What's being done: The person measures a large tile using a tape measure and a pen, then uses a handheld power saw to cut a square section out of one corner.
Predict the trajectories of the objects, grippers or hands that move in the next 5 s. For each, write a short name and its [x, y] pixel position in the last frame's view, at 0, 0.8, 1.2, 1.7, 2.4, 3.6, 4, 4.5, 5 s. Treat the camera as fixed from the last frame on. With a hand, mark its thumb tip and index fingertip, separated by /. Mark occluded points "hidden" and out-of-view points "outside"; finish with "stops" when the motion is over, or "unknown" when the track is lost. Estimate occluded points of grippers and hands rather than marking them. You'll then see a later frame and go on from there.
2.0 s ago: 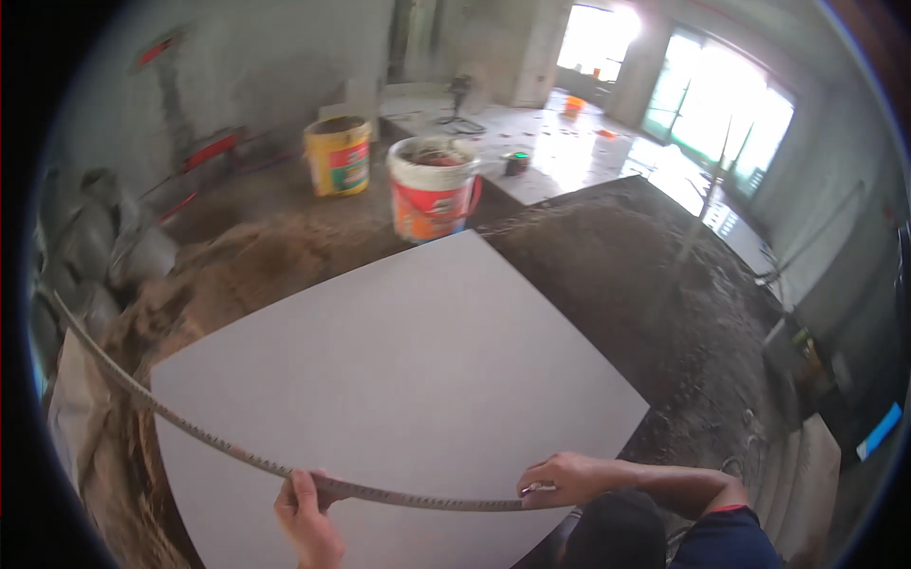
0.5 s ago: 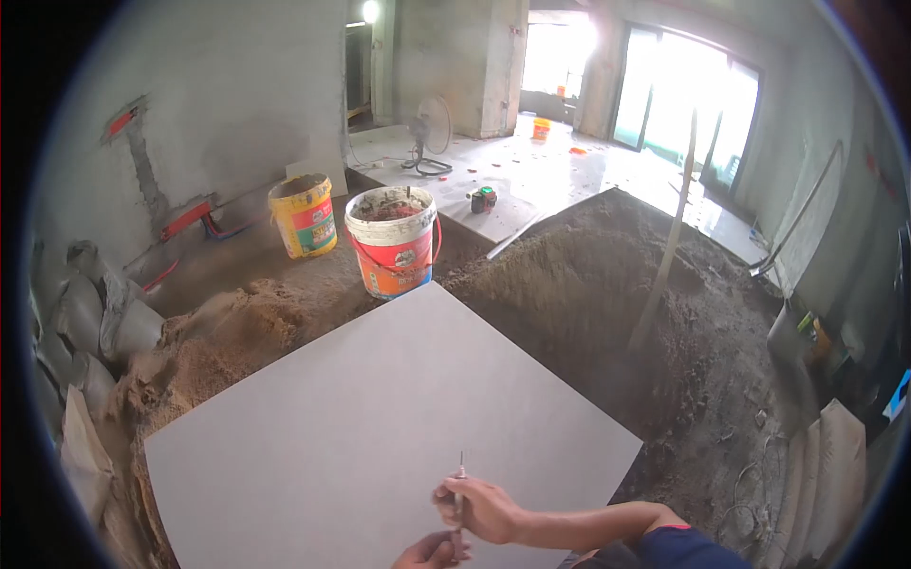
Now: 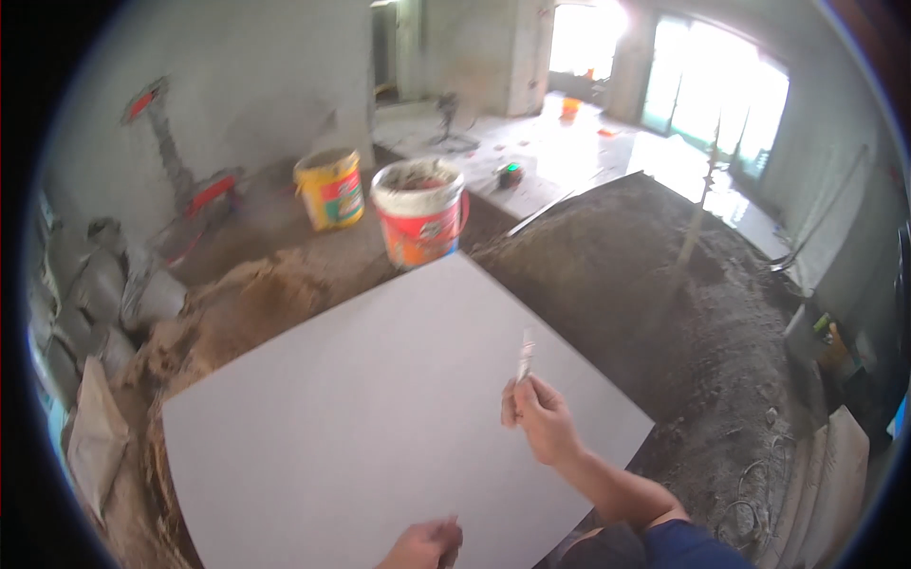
marker pen: [524, 370] [456, 494] [475, 502] hidden hidden hidden hidden hidden hidden
left hand: [454, 529]/[456, 536] [428, 496]/[425, 495] [431, 512]/[432, 484] [374, 499]/[364, 484] outside unknown
right hand: [509, 402]/[498, 408] [481, 494]/[476, 484] [495, 503]/[489, 517] [532, 356]/[505, 373] [516, 522]/[509, 531] [526, 520]/[521, 523] [524, 497]/[524, 500] [503, 502]/[505, 506] [598, 556]/outside

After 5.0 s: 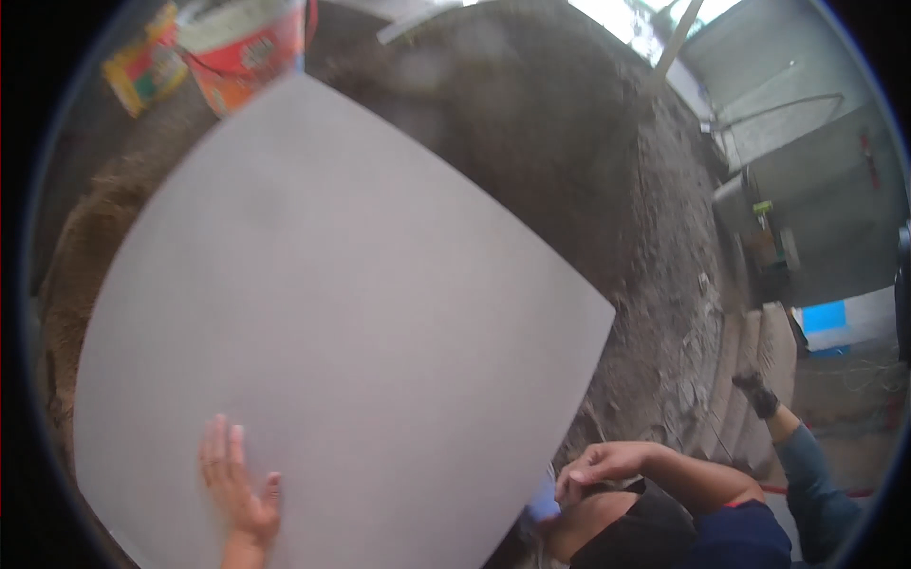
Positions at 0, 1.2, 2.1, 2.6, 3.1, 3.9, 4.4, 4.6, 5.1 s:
handheld power saw with yellow blade: hidden outside outside [607, 563] [683, 364] [592, 286] [586, 285] stops
left hand: [276, 469]/[239, 426] [282, 467]/[257, 428] [204, 459]/[168, 444] [162, 430]/[131, 419] [108, 359]/[87, 343] unknown
right hand: [575, 478]/[577, 500] outside outside [646, 563]/[637, 559] [720, 409]/[716, 395] [611, 329]/[618, 315] [605, 328]/[612, 316] stops

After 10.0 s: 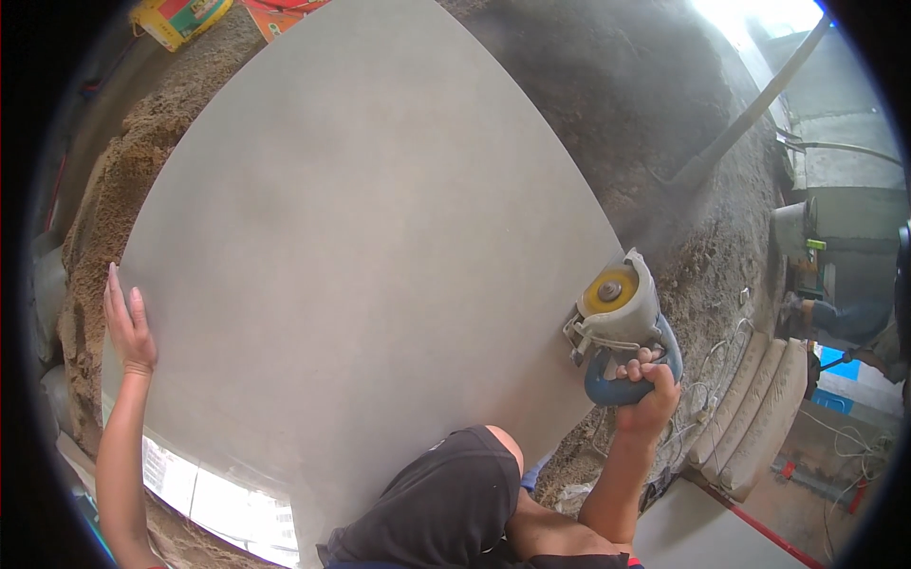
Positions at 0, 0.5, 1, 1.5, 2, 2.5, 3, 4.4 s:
handheld power saw with yellow blade: [623, 320] [625, 320] [626, 321] [626, 321] [631, 321] [731, 346] [766, 411] [671, 328]
right hand: [649, 366]/[656, 354] [651, 367]/[656, 354] [652, 369]/[657, 361] [653, 368]/[659, 359] [653, 363]/[660, 351] [747, 386]/[750, 374] [777, 433]/[778, 424] [699, 354]/[698, 343]

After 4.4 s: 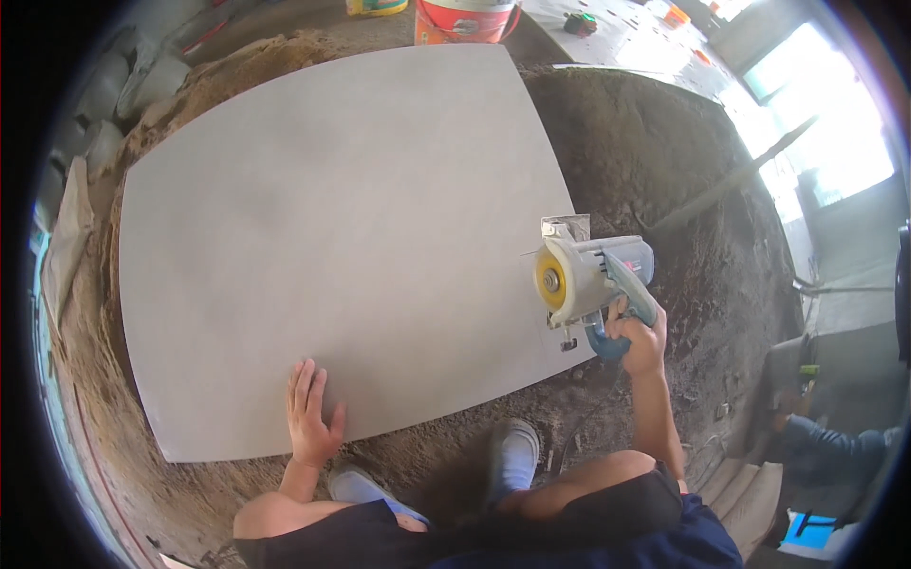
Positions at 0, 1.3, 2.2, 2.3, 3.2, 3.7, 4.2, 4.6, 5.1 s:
left hand: [336, 405]/[322, 373] [317, 433]/[335, 430] stops
right hand: [623, 325]/[622, 311] [622, 318]/[620, 305] [623, 315]/[619, 304] [623, 315]/[618, 304] [622, 312]/[618, 299] [622, 307]/[618, 295] [624, 304]/[620, 294] [627, 303]/[624, 293] [633, 301]/[629, 290]

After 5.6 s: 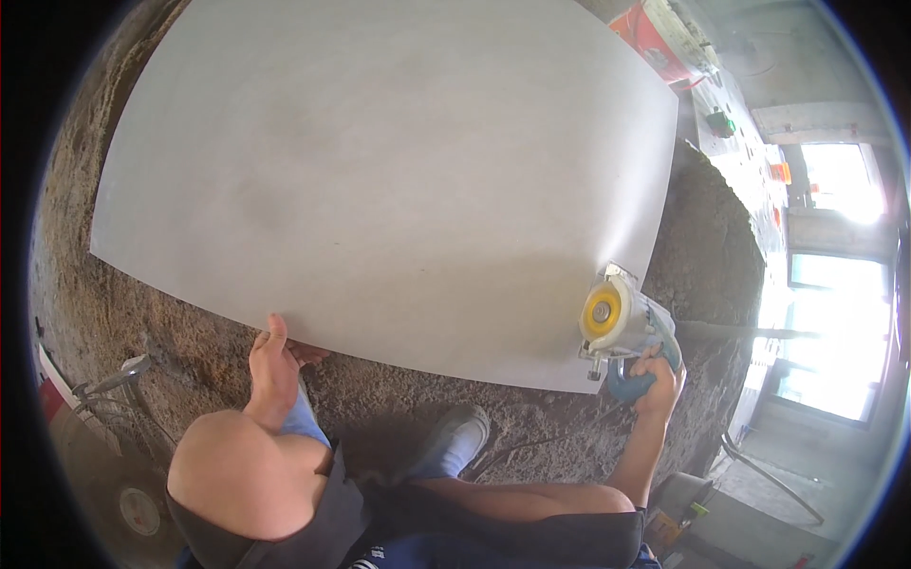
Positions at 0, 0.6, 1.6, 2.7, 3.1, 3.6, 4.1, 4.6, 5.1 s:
handheld power saw with yellow blade: [625, 323] [623, 325] [623, 335] [621, 345] [620, 352] [621, 359] [624, 368] [625, 376] [626, 382]
left hand: [272, 312]/[301, 322] [271, 311]/[303, 319] [271, 307]/[305, 316] [272, 301]/[306, 310] [273, 300]/[306, 309] [274, 296]/[306, 307] [275, 291]/[309, 304] [276, 286]/[311, 300] [276, 279]/[314, 297]
right hand: [651, 362]/[652, 351] [650, 362]/[650, 350] [652, 371]/[652, 360] [652, 379]/[653, 366] [653, 384]/[653, 373] [655, 390]/[654, 378] [659, 398]/[658, 386] [662, 407]/[659, 396] [662, 415]/[660, 404]

